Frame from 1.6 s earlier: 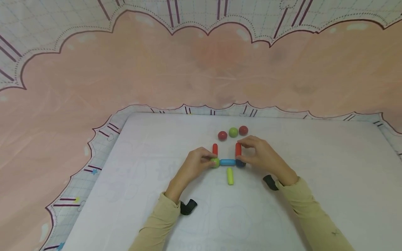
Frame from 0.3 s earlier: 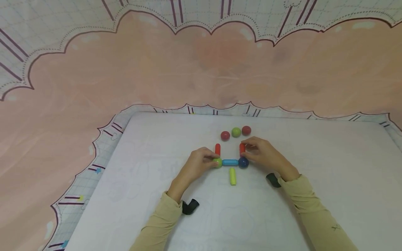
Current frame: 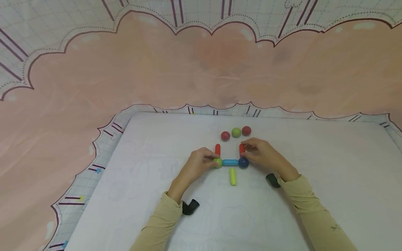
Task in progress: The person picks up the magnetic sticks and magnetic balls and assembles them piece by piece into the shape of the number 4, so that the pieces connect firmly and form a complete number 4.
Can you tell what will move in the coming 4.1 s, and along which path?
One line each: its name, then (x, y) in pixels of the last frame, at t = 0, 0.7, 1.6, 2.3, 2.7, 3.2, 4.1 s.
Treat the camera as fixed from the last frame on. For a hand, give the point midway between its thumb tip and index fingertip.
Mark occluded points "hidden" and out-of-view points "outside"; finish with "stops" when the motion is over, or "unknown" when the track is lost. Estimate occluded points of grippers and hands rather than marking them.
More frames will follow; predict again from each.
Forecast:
right hand: (237, 150) (237, 148) (227, 141) (220, 139) (219, 137) (219, 136) (216, 137)

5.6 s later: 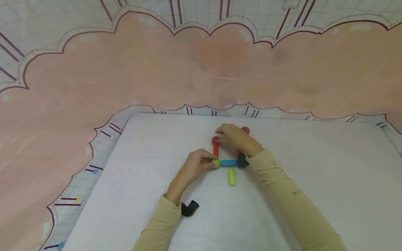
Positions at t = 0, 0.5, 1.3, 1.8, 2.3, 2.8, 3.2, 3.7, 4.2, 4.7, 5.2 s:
red magnetic ball: (246, 130) hidden hidden (245, 131) (246, 130) (247, 129) (247, 129) (247, 130) (246, 132) (244, 136) (241, 139)
left hand: (213, 162) (214, 163) (219, 163) (227, 165) (232, 164) (236, 163) stops
right hand: (213, 136) (223, 133) (231, 134) (237, 130) (241, 130) (242, 129) (242, 129) (241, 130) (241, 132) (238, 135) (235, 139)

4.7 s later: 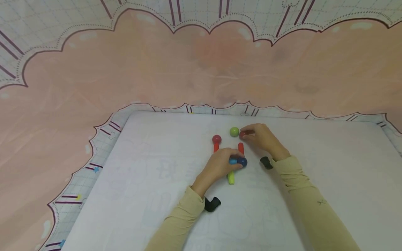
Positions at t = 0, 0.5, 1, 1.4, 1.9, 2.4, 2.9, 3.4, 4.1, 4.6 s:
right hand: (237, 134) (234, 138) (233, 140) (233, 139) (233, 139) (235, 141) (236, 144) (237, 151) (234, 164) (230, 170)

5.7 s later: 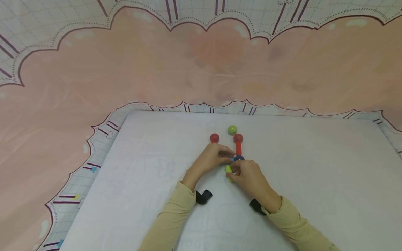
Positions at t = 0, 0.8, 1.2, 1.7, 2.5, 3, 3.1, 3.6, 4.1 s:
yellow-green magnetic stick: (229, 174) (236, 176) (239, 176) stops
right hand: (225, 173) (231, 175) (235, 175) (238, 173) (237, 172) (237, 172) (237, 171) (238, 170) (240, 164)

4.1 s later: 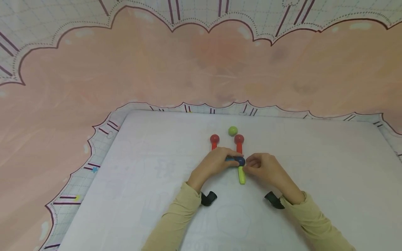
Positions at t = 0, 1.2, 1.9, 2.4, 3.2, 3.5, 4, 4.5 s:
right hand: (241, 165) (237, 141) (231, 132) (229, 130) (228, 129) (228, 128) (232, 128) (234, 129)

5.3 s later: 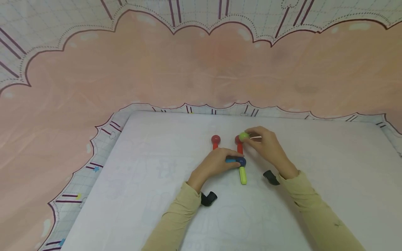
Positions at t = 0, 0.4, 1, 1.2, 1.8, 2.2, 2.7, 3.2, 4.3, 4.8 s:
green magnetic ball: (244, 137) (246, 141) (249, 150) (249, 155) (248, 169) (249, 177) (247, 186) (247, 189) stops
right hand: (240, 136) (242, 141) (246, 151) (246, 155) (244, 169) (243, 177) (243, 184) (242, 187) (238, 187) (237, 188)

